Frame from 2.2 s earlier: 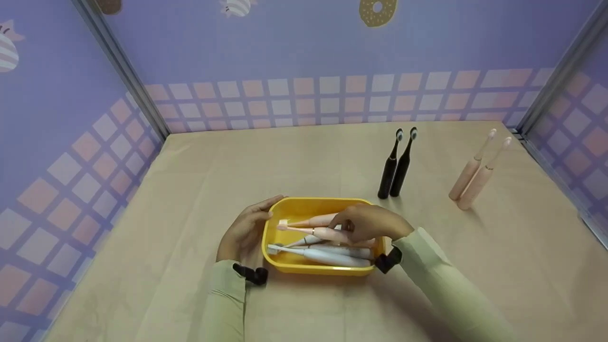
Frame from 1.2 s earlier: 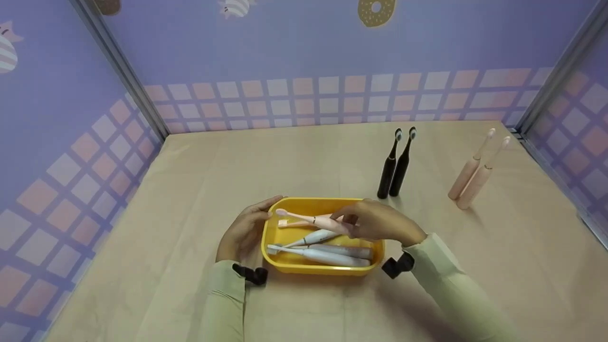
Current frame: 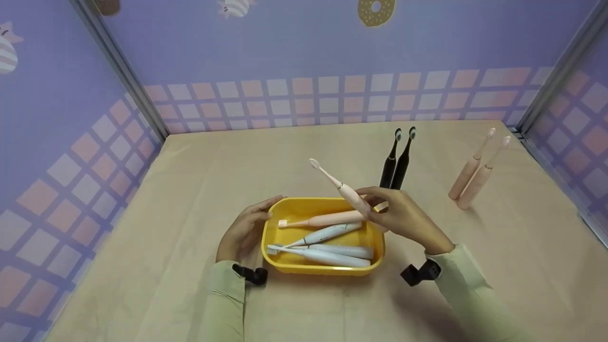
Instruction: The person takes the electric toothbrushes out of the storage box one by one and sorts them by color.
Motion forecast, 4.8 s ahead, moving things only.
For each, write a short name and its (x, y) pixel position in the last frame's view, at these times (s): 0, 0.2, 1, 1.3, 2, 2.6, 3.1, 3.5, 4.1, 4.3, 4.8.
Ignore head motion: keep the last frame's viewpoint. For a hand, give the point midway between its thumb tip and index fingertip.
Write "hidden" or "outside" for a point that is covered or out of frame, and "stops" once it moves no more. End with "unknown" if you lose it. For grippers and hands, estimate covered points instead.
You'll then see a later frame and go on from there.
pale pink electric toothbrush: (351, 196) (356, 192) (391, 183) (405, 177) (436, 172) (455, 171) (472, 175) (481, 178) (487, 179) stops
right hand: (355, 200) (360, 198) (391, 189) (404, 186) (433, 180) (450, 180) (464, 183) (473, 184) (481, 187) stops

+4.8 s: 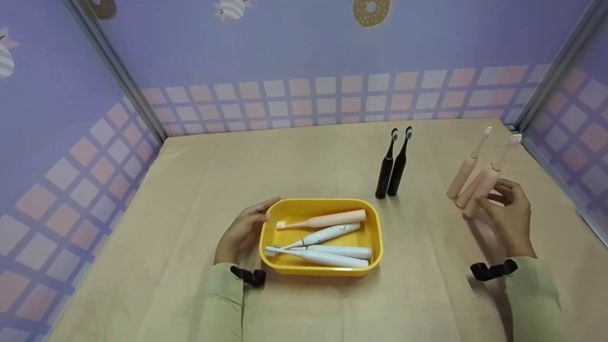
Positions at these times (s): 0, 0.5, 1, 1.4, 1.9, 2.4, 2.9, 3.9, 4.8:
right hand: (478, 185) (476, 186) (479, 186) (484, 186) (485, 187) (484, 188) (488, 184) (499, 165) (398, 187)

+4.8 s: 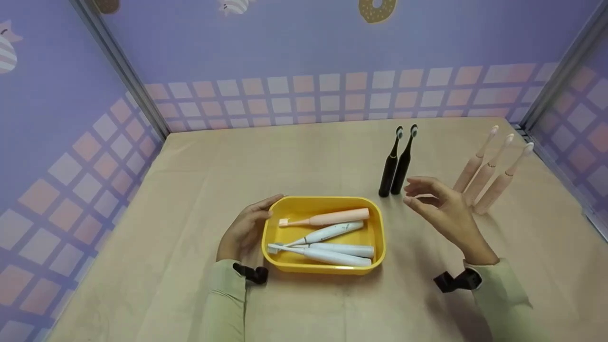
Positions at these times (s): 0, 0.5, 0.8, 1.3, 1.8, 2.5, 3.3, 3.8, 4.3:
right hand: (402, 186) (357, 208) (344, 216) (335, 229) (334, 243) (333, 245) (335, 245) stops

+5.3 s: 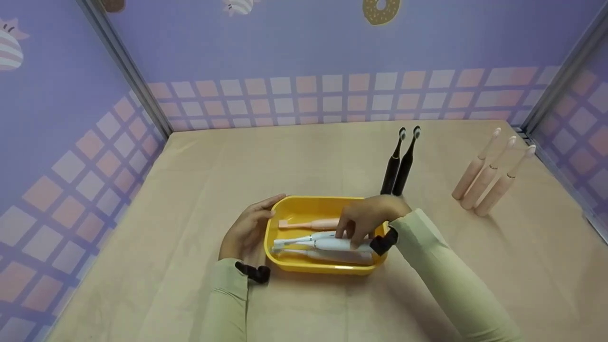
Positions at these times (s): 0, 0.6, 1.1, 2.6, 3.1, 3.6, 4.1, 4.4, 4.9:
white electric toothbrush: (329, 244) (335, 250) (334, 248) (331, 234) (336, 220) (352, 204) (371, 194) (381, 187) (394, 181)
right hand: (340, 242) (350, 244) (350, 243) (346, 232) (350, 221) (362, 210) (374, 201) (382, 196) (391, 191)

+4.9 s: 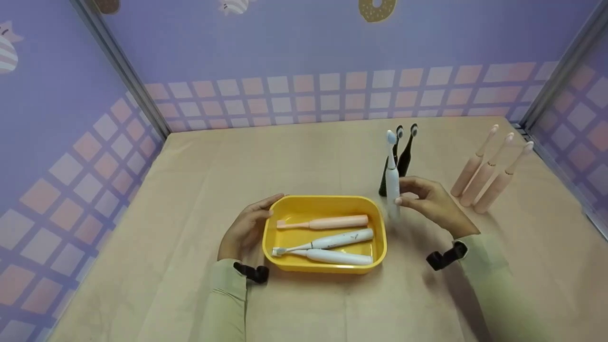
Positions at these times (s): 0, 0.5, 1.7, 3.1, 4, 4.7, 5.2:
white electric toothbrush: (392, 180) (399, 180) (394, 190) stops
right hand: (389, 189) (392, 189) (387, 197) (392, 192) (403, 191) (376, 200) (353, 215)

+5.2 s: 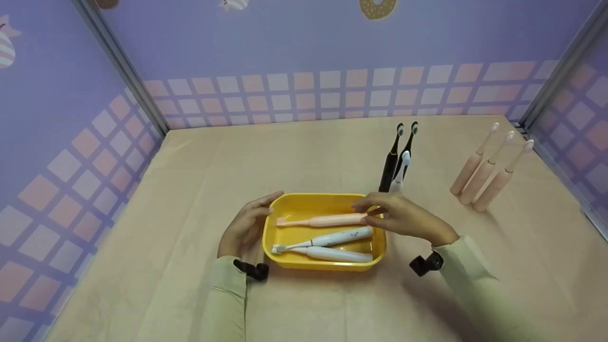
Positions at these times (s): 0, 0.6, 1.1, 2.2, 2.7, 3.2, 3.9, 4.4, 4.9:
right hand: (354, 213) (341, 220) (334, 222) (330, 236) (334, 237) (330, 237) (335, 236) (331, 233) (329, 230)

